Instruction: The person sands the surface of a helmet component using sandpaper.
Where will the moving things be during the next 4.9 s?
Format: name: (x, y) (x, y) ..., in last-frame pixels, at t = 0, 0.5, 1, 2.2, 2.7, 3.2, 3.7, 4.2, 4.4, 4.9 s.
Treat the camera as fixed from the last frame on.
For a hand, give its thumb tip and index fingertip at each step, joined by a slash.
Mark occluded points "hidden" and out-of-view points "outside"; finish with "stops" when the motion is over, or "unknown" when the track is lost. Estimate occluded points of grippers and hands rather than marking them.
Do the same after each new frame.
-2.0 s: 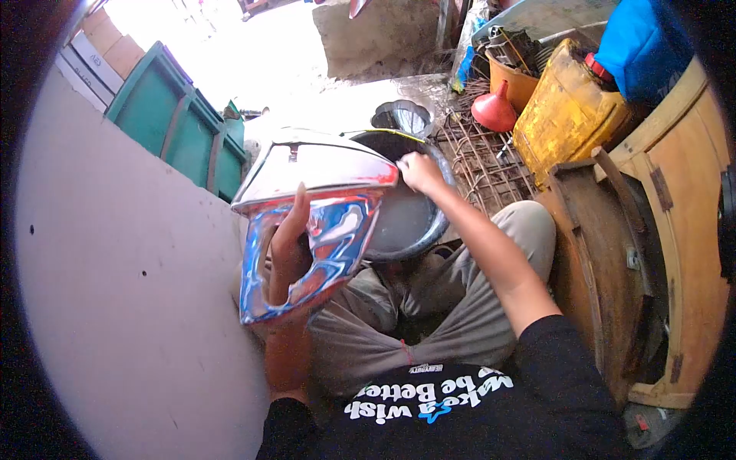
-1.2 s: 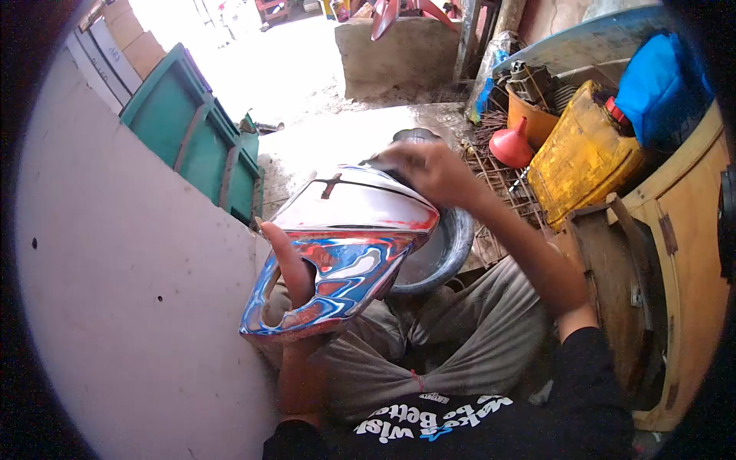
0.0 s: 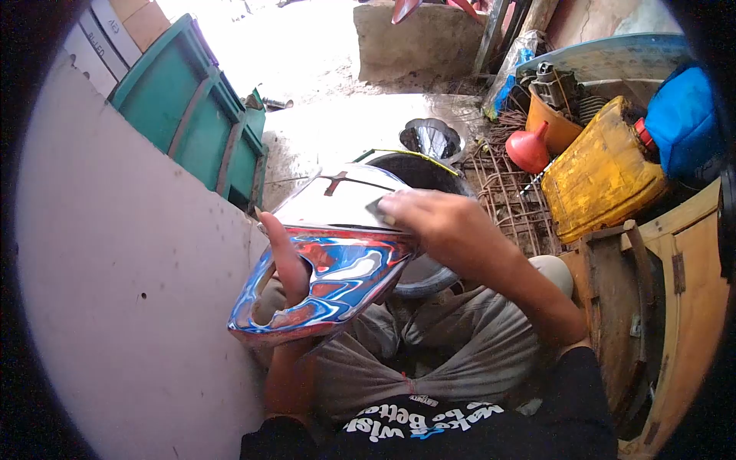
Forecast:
gray piece of sandpaper: (378, 209) (366, 228) (356, 260) (344, 203) (342, 215) (331, 244) (336, 267) (358, 251) (383, 199) (371, 241)
left hand: (256, 208)/(311, 195) (259, 207)/(317, 190) (262, 205)/(308, 188) (258, 205)/(320, 185) (264, 203)/(326, 180) (270, 211)/(335, 185) (267, 207)/(328, 186) (264, 208)/(320, 189) (258, 205)/(313, 186) (259, 204)/(327, 185)
right hand: (400, 239)/(379, 214) (392, 245)/(374, 225) (383, 277)/(366, 258) (376, 220)/(365, 209) (375, 239)/(359, 218) (359, 252)/(349, 238) (368, 274)/(356, 261) (381, 267)/(370, 256) (402, 216)/(393, 199) (397, 255)/(382, 237)

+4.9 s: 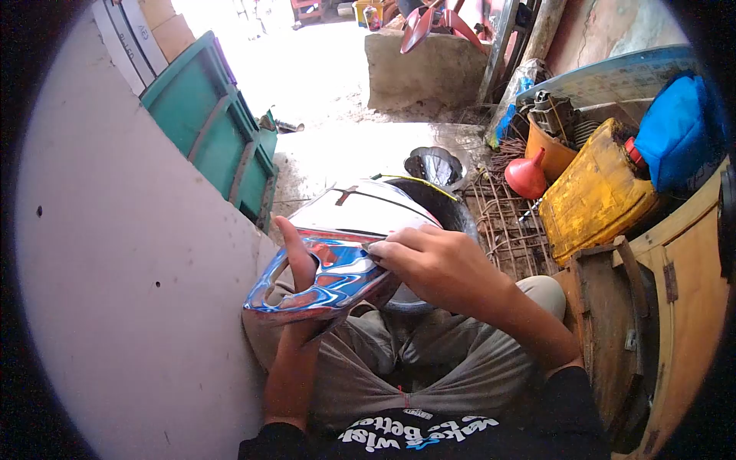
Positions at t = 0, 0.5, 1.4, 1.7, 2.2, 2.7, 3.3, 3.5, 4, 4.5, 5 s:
gray piece of sandpaper: (370, 251) (385, 278) (369, 295) (368, 295) (381, 268) (381, 265) (370, 287) (378, 263) (392, 234) (400, 228) (392, 232)
left hand: (273, 213)/(334, 202) (268, 212)/(328, 198) (277, 215)/(331, 204) (274, 211)/(326, 203) (276, 217)/(334, 203) (274, 214)/(333, 202) (280, 214)/(328, 204) (281, 216)/(318, 211) (276, 212)/(314, 206) (269, 222)/(323, 209) (279, 214)/(328, 205)
right hand: (393, 264)/(381, 248) (388, 274)/(351, 262) (378, 286)/(356, 269) (381, 280)/(361, 258) (390, 260)/(369, 238) (387, 257)/(368, 236) (379, 278)/(360, 259) (391, 259)/(375, 239) (401, 244)/(391, 221) (406, 231)/(393, 207) (397, 237)/(386, 216)

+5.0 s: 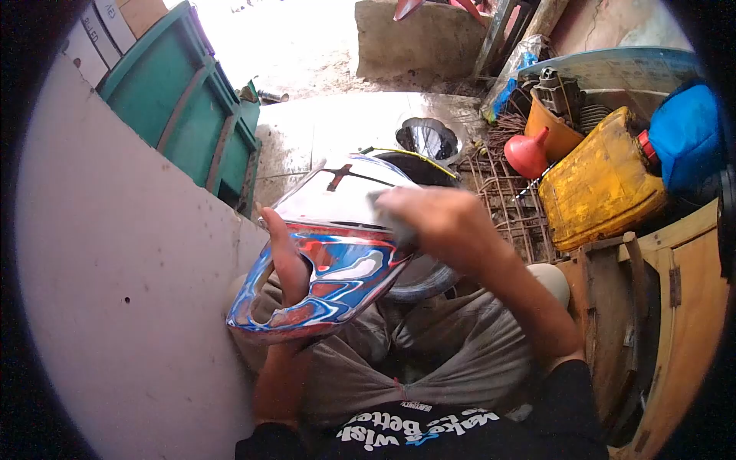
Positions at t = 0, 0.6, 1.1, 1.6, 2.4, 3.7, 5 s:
gray piece of sandpaper: (392, 222) (391, 214) (378, 256) (361, 299) (405, 207) (378, 280) (401, 204)
left hand: (257, 203)/(315, 187) (265, 207)/(316, 192) (258, 205)/(312, 193) (260, 206)/(312, 188) (262, 205)/(329, 185) (267, 205)/(323, 183) (267, 201)/(325, 180)
right hand: (398, 227)/(385, 203) (398, 229)/(387, 204) (391, 252)/(376, 229) (379, 286)/(353, 271) (409, 226)/(396, 208) (390, 268)/(372, 248) (404, 225)/(390, 200)

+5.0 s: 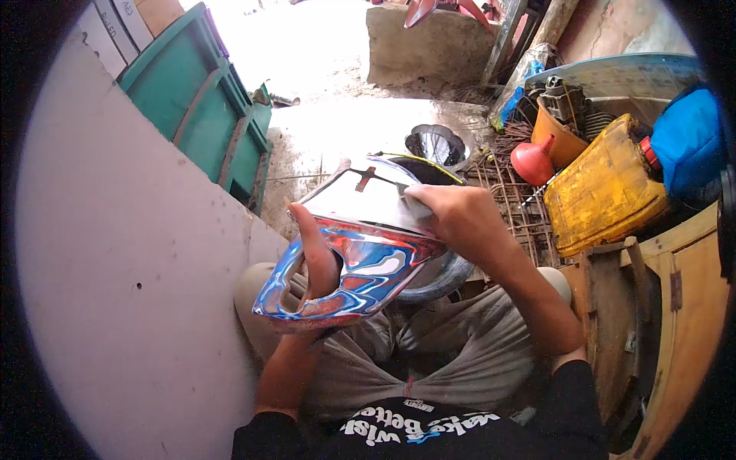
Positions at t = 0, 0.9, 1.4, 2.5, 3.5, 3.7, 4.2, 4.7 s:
gray piece of sandpaper: (414, 206) (418, 210) (389, 303) (388, 256) (387, 291) (390, 262) (423, 209) (397, 291)
right hand: (416, 225)/(403, 202) (426, 218)/(416, 202) (393, 283)/(375, 266) (403, 256)/(388, 241) (398, 275)/(385, 260) (402, 256)/(390, 242) (430, 212)/(422, 193) (404, 268)/(394, 249)

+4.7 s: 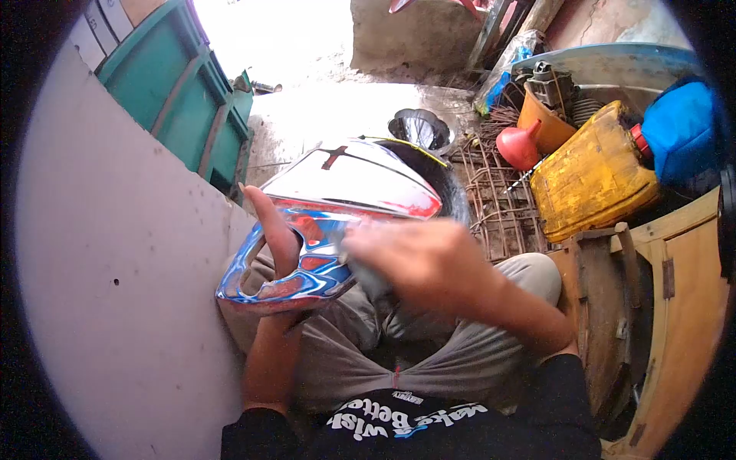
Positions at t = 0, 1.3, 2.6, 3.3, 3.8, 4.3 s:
gray piece of sandpaper: (367, 276) (389, 185) (351, 281) (372, 258) (356, 275) (397, 189)
left hand: (243, 184)/(315, 163) (253, 186)/(320, 167) (253, 183)/(325, 163) (249, 183)/(326, 163) (260, 183)/(320, 166) (259, 184)/(322, 167)
right hand: (375, 251)/(363, 232) (394, 196)/(383, 176) (363, 259)/(337, 247) (376, 246)/(357, 230) (367, 256)/(351, 236) (400, 210)/(389, 183)

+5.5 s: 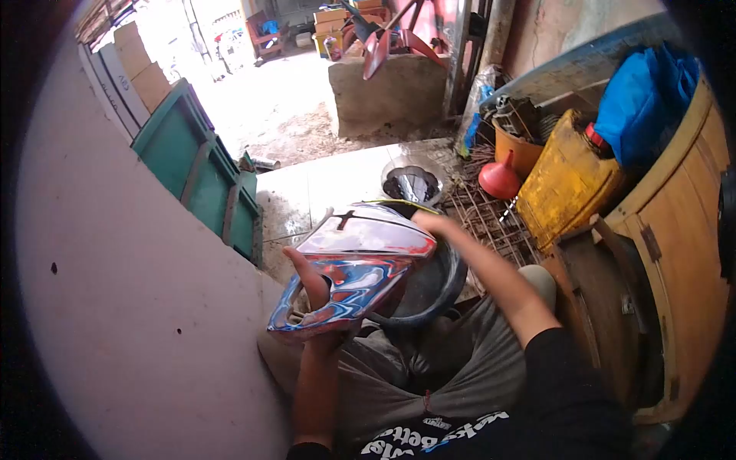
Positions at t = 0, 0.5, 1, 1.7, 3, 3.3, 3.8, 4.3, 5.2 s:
gray piece of sandpaper: hidden (367, 301) (382, 252) (361, 284) (384, 249) (384, 248) (367, 284) (367, 320) (374, 283)
left hand: (281, 243)/(334, 227) (277, 244)/(333, 224) (277, 244)/(330, 225) (290, 250)/(331, 233) (279, 246)/(333, 226) (283, 247)/(343, 226) (295, 249)/(356, 230) stops
right hand: (408, 236)/(411, 231) (373, 290)/(345, 277) (389, 256)/(371, 247) (370, 278)/(349, 264) (383, 253)/(368, 239) (387, 252)/(374, 240) (377, 281)/(354, 268) (372, 303)/(351, 294) (379, 286)/(362, 271)

